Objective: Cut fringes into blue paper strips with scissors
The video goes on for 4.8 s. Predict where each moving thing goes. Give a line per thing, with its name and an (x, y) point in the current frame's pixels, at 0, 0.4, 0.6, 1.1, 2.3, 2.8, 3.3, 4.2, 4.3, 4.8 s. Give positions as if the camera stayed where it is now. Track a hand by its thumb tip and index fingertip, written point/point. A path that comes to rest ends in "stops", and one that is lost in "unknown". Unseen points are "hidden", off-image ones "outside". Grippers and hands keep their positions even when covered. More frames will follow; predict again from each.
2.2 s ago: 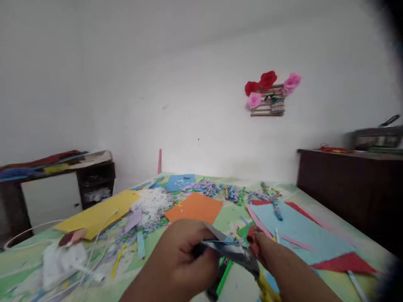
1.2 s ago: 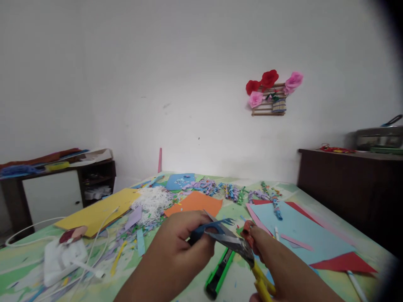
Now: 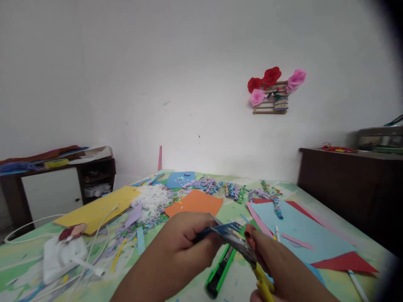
scissors with red and yellow handles: (249, 253) (252, 253) (252, 247) (251, 252) (254, 254) (256, 251) (257, 247) (256, 253) (255, 254) (259, 256)
fringed blue paper strip: (217, 230) (220, 234) (217, 222) (216, 233) (224, 240) (228, 235) (222, 227) (227, 234) (226, 233) (225, 238)
left hand: (221, 236)/(214, 262) (218, 246)/(218, 257) (220, 232)/(219, 245) (216, 236)/(225, 255) (218, 238)/(227, 261) (231, 239)/(215, 260) (222, 232)/(228, 253) (225, 235)/(231, 259) (226, 237)/(228, 258) (228, 247)/(216, 262)
right hand: (247, 284)/(236, 234) (254, 286)/(242, 246) (256, 281)/(245, 234) (256, 293)/(242, 226) (258, 275)/(245, 239) (272, 278)/(253, 242) (269, 279)/(249, 231) (273, 281)/(252, 243) (275, 283)/(251, 244) (266, 286)/(250, 244)

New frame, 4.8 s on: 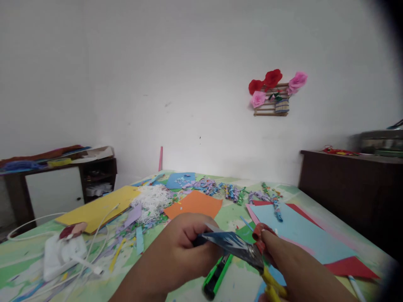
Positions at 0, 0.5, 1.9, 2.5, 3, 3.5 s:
scissors with red and yellow handles: (256, 258) (258, 249) hidden hidden (254, 249) (252, 252)
fringed blue paper strip: (220, 238) (220, 228) (216, 238) (221, 246) (218, 217) (216, 230)
left hand: (223, 248)/(211, 262) (228, 230)/(227, 256) (215, 252)/(214, 261) (218, 255)/(213, 263) (223, 224)/(221, 242) (224, 232)/(220, 259)
right hand: (263, 288)/(248, 246) (267, 288)/(252, 230) unknown

